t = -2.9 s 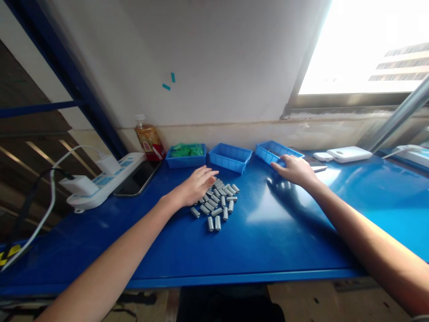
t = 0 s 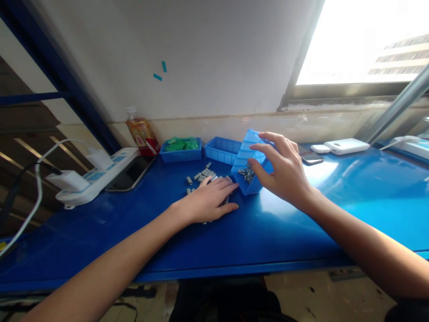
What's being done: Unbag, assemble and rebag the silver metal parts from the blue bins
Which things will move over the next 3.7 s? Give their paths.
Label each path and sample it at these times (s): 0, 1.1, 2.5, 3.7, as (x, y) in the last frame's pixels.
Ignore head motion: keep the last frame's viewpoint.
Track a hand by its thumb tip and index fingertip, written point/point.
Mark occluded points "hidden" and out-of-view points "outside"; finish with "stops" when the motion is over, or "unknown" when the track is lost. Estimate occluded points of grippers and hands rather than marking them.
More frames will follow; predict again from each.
blue plastic bin: (253, 161) (246, 161) (242, 161) (237, 160)
pile of small silver screws: (247, 174) (239, 177) (237, 178) (234, 186)
left hand: (238, 206)/(241, 187) (236, 200)/(235, 187) (229, 197)/(232, 183) (228, 194)/(232, 183)
right hand: (254, 160)/(248, 151) (246, 170)/(241, 157) (244, 170)/(246, 140) (241, 174)/(239, 144)

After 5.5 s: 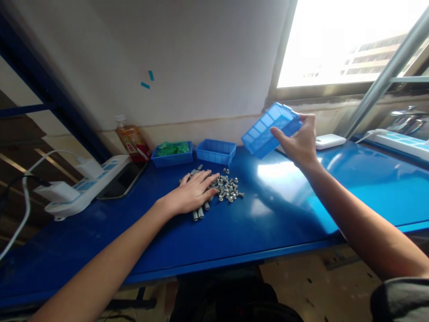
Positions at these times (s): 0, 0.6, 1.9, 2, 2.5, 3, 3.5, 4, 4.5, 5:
pile of small silver screws: (228, 188) (228, 188) (228, 188) (228, 188) (227, 189) (223, 190) (224, 190) (221, 188) stops
pile of silver hex standoffs: (200, 198) (200, 198) (200, 198) (200, 198) (199, 196) (200, 201) (203, 202) (201, 203) (200, 197) (211, 191)
left hand: (217, 189)/(219, 175) (207, 181)/(208, 167) (206, 177)/(207, 167) (208, 178)/(210, 167) (204, 170)/(206, 164) (212, 183)/(213, 171) (211, 182)/(213, 173) (208, 180)/(212, 175) (202, 192)/(206, 170) (216, 211)/(214, 179)

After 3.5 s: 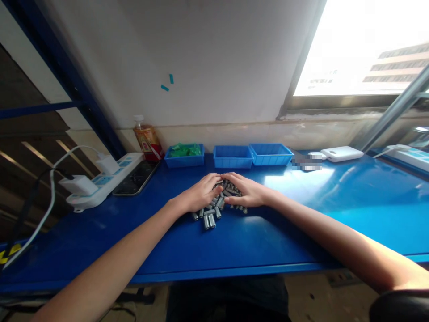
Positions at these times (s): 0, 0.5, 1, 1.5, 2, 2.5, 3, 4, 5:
pile of silver hex standoffs: (212, 206) (211, 206) (211, 200) (222, 196) (213, 194) stops
left hand: (223, 187)/(224, 178) (220, 185)/(223, 180) (215, 197)/(218, 174) (226, 216)/(224, 184) (203, 179)/(210, 178) (206, 177)/(205, 176) (212, 180)/(212, 175) (197, 166)/(199, 157) (195, 193)/(200, 191)
right hand: (225, 202)/(219, 176) (225, 202)/(217, 176) (227, 207)/(219, 174) (223, 209)/(215, 177) (224, 205)/(216, 178) (225, 187)/(220, 175) (224, 169)/(225, 171) (229, 158)/(235, 144) (234, 162)/(240, 150)

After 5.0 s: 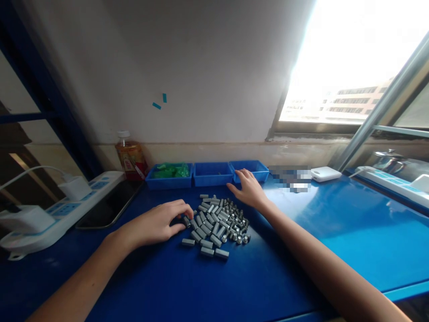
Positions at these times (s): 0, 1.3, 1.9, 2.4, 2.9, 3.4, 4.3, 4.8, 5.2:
silver hex standoff: (187, 220) (201, 203) (211, 185) (219, 173) stops
small silver screw: hidden hidden hidden hidden (227, 204) (211, 209) (212, 206) (212, 209) (239, 163)
left hand: (187, 224)/(192, 221) (202, 204)/(201, 203) (200, 209)/(201, 210) (204, 218)/(205, 219) (205, 220)/(207, 221) (215, 219)/(212, 209) (216, 213)/(217, 210) (213, 209)/(212, 222) (205, 206)/(208, 206)
right hand: (229, 185)/(234, 171) (202, 207)/(204, 203) (213, 168)/(213, 163) (230, 205)/(226, 208) (229, 208)/(226, 210) (216, 209)/(213, 212) (216, 210)/(213, 212) (217, 214)/(212, 212) (241, 171)/(240, 170)

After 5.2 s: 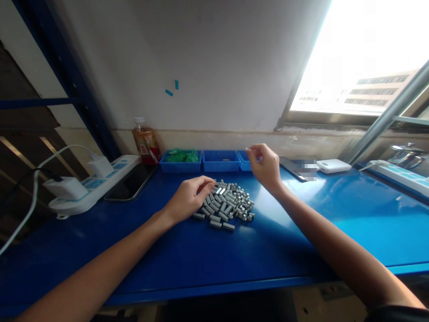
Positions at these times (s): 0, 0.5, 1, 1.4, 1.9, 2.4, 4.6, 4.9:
bunch of green plastic bags: (182, 157) (182, 157) (182, 157) (182, 157) (182, 157) (182, 157) (192, 156) (187, 140)
small silver screw: hidden hidden (223, 181) (216, 185) (215, 188) hidden hidden hidden
left hand: (215, 185)/(216, 187) (212, 193)/(213, 191) (216, 195)/(216, 187) (215, 191)/(214, 187) (216, 189)/(216, 193) (196, 200)/(195, 195) (201, 164)/(195, 158) (192, 150)/(184, 145)
right hand: (248, 156)/(248, 156) (239, 179)/(234, 179) (224, 182)/(225, 184) (217, 184)/(218, 188) (218, 195)/(215, 193) (252, 163)/(256, 156) (225, 179)/(226, 175) (229, 178)/(229, 175)

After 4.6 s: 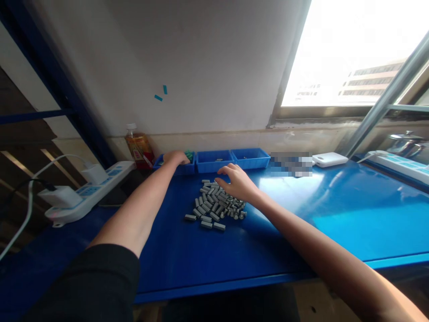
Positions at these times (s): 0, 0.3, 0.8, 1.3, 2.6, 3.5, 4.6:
bunch of green plastic bags: (185, 157) (177, 142) (191, 190) (191, 190) (191, 190) (191, 190) (195, 191)
small bunch of green plastic bags: hidden (175, 162) hidden hidden (186, 151) hidden hidden
left hand: (194, 164)/(189, 159) (183, 151)/(176, 147) (196, 170)/(193, 157) (187, 168)/(183, 165) (188, 150)/(180, 142) (186, 171)/(182, 167) (195, 182)/(192, 176)
right hand: (216, 178)/(218, 174) (220, 177)/(220, 174) (217, 181)/(218, 178) (214, 186)/(214, 183) (219, 190)/(213, 186) (213, 182)/(210, 181) (205, 184)/(201, 186)

